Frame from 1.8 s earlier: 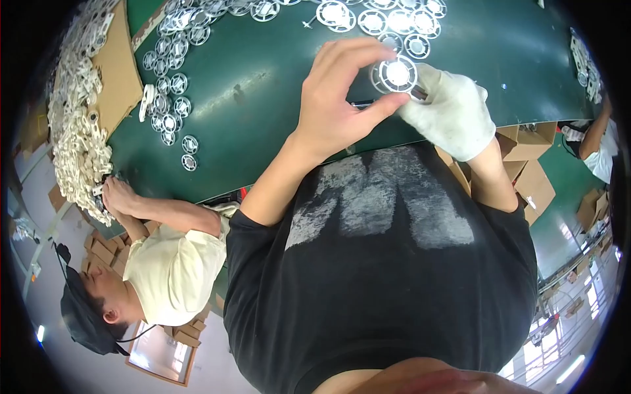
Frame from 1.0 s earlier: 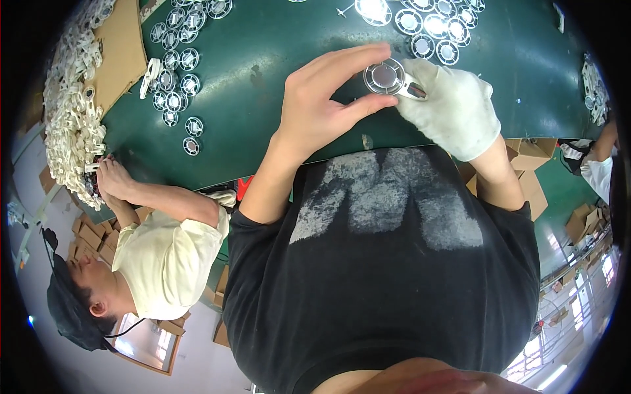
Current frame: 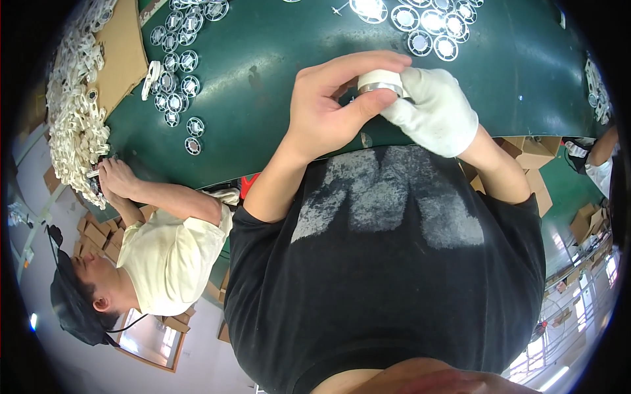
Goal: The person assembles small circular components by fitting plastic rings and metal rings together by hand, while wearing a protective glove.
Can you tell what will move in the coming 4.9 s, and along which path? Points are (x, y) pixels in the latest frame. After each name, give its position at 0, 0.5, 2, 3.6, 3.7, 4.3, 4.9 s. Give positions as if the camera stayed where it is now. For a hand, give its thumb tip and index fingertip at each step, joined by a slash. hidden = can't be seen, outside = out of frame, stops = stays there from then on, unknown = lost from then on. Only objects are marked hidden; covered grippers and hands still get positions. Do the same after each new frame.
white plastic fan housing: (152, 78) (152, 78) (455, 81) (397, 74) (397, 74) hidden hidden
round chrome grille: (420, 42) hidden (410, 43) (398, 86) (397, 84) hidden hidden
left hand: (395, 103)/(399, 62) outside (401, 57)/(414, 30) (412, 104)/(414, 53) (412, 100)/(413, 53) outside (137, 102)/(127, 113)
right hand: (369, 103)/(365, 91) (389, 87)/(387, 43) (453, 84)/(455, 77) (385, 98)/(379, 83) (383, 98)/(377, 78) (403, 83)/(402, 52) (389, 94)/(386, 72)

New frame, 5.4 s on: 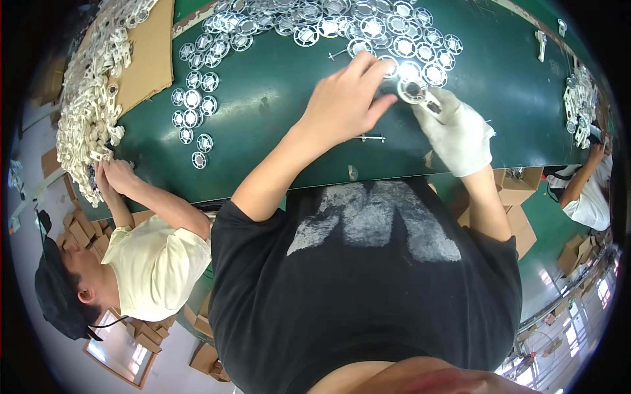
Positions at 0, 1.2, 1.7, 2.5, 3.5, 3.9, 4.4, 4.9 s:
white plastic fan housing: (419, 95) (394, 121) (391, 119) (382, 115) hidden hidden hidden hidden
round chrome grille: (386, 67) (383, 113) (375, 111) (378, 124) hidden hidden hidden hidden
bunch of white plastic fan housings: hidden hidden hidden hidden (144, 4) outside (164, 13) (157, 52)
left hand: (389, 99)/(394, 75) (395, 136)/(378, 99) (389, 134)/(376, 95) (388, 136)/(394, 103) outside outside outside (156, 44)/(153, 42)
right hand: (419, 108)/(426, 91) (397, 130)/(398, 115) (390, 130)/(391, 115) (363, 136)/(365, 122) (399, 141)/(398, 129) (392, 148)/(390, 130) (394, 133)/(390, 120) (395, 124)/(391, 113)

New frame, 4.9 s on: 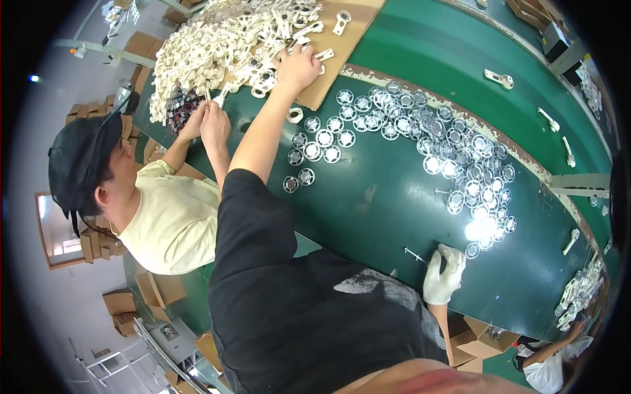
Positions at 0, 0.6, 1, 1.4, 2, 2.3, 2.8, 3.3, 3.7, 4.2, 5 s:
bunch of white plastic fan housings: (304, 61) (286, 129) stops
white plastic fan housing: hidden hidden hidden hidden hidden hidden (365, 74) (507, 190) (476, 209) (451, 225) (448, 231)
round chrome grille: hidden hidden hidden hidden hidden (456, 204) (456, 204) (456, 204) (454, 208) (446, 222) (442, 224)
left hand: (314, 58)/(310, 53) (324, 5)/outside (320, 17)/(308, 15) (310, 55)/(296, 46) (359, 20)/(349, 8) (321, 38)/(315, 32) (387, 74)/(378, 52) (454, 200)/(467, 176) (445, 214)/(464, 202) (436, 228)/(453, 216) (433, 231)/(451, 221)
right hand: (438, 255)/(442, 247) (437, 262)/(439, 254) (436, 262)/(440, 252) (439, 254)/(440, 247) (435, 258)/(437, 250) (438, 256)/(441, 248) (443, 249)/(457, 239) (498, 199)/(503, 189) (472, 216)/(474, 205) (446, 230)/(448, 214) (442, 232)/(444, 216)

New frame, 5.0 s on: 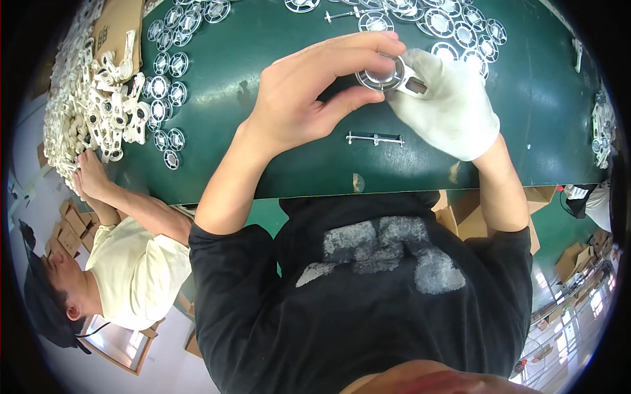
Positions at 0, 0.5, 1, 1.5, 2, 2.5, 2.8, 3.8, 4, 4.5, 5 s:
white plastic fan housing: (400, 78) (385, 76) (366, 50) (381, 58) (381, 59) (349, 67) (388, 77) hidden hidden hidden hidden
round chrome grille: (381, 71) (380, 88) (360, 64) (376, 71) (377, 73) (346, 82) (382, 91) hidden hidden hidden hidden
white plastic fan housing: hidden hidden hidden hidden hidden hidden hidden (151, 20) (376, 44) (429, 25) (405, 52)
round chrome grille: (376, 24) (376, 24) (376, 24) (376, 24) (376, 24) (376, 24) (376, 24) (376, 24) (367, 35) (351, 59) (350, 46)
left hand: (374, 91)/(388, 55) (393, 111)/(402, 50) outside (492, 351)/(530, 238) (259, 361)/(238, 306) (232, 275)/(195, 204) (377, 95)/(385, 57) (164, 21)/(149, 10) (377, 52)/(365, 5) (360, 70)/(349, 48) (360, 71)/(355, 52)
right hand: (392, 85)/(383, 59) (369, 97)/(363, 74) (359, 74)/(354, 61) (365, 87)/(354, 68) (362, 89)/(341, 64) (353, 89)/(338, 67) (369, 102)/(355, 74) (386, 70)/(377, 36) (394, 58)/(379, 24) (410, 33)/(422, 18) (397, 68)/(400, 59)

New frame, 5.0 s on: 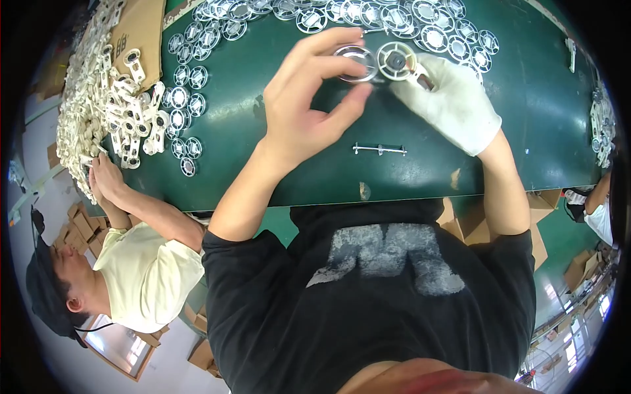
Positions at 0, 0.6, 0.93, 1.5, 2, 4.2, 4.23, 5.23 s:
white plastic fan housing: (405, 67) (401, 96) (403, 103) (385, 84) hidden hidden hidden hidden
round chrome grille: (355, 63) (383, 89) (389, 108) (383, 94) hidden hidden hidden hidden
left hand: (364, 86)/(360, 69) (379, 104)/(387, 61) (376, 119)/(400, 71) (383, 94)/(396, 74) (154, 20)/(139, 23) (393, 114)/(380, 76) (393, 116)/(381, 78) outside
right hand: (398, 83)/(402, 74) (396, 110)/(389, 94) (383, 113)/(373, 113) (375, 110)/(383, 89) (377, 101)/(375, 81) (398, 124)/(393, 114) (399, 125)/(393, 118) (387, 95)/(390, 55)

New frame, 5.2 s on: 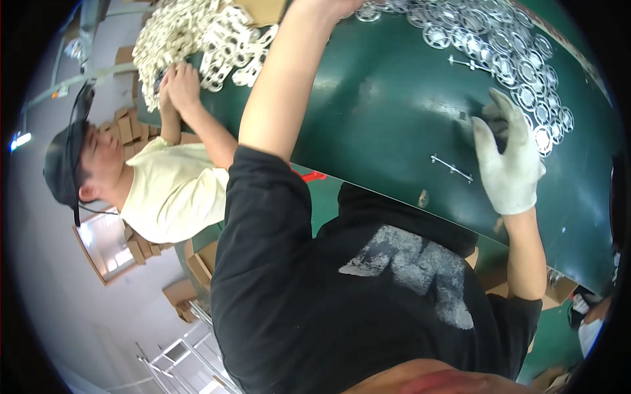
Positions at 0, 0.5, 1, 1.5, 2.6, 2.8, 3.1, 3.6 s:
white plastic fan housing: hidden hidden (439, 50) (549, 93) (496, 127) (497, 127) (489, 116) (463, 1)
round chrome grille: hidden hidden hidden (507, 68) (487, 110) (487, 117) (482, 122) outside
left hand: outside (240, 8)/(230, 4) (431, 11)/outside (496, 78)/(517, 58) (480, 126)/(489, 88) (482, 134)/(498, 99) (491, 146)/(510, 108) outside
right hand: (477, 126)/(491, 95) (473, 130)/(477, 106) (470, 126)/(507, 85) (537, 100)/(538, 86) (494, 143)/(493, 132) (489, 134)/(485, 140) (472, 124)/(471, 116) (470, 125)/(480, 107)

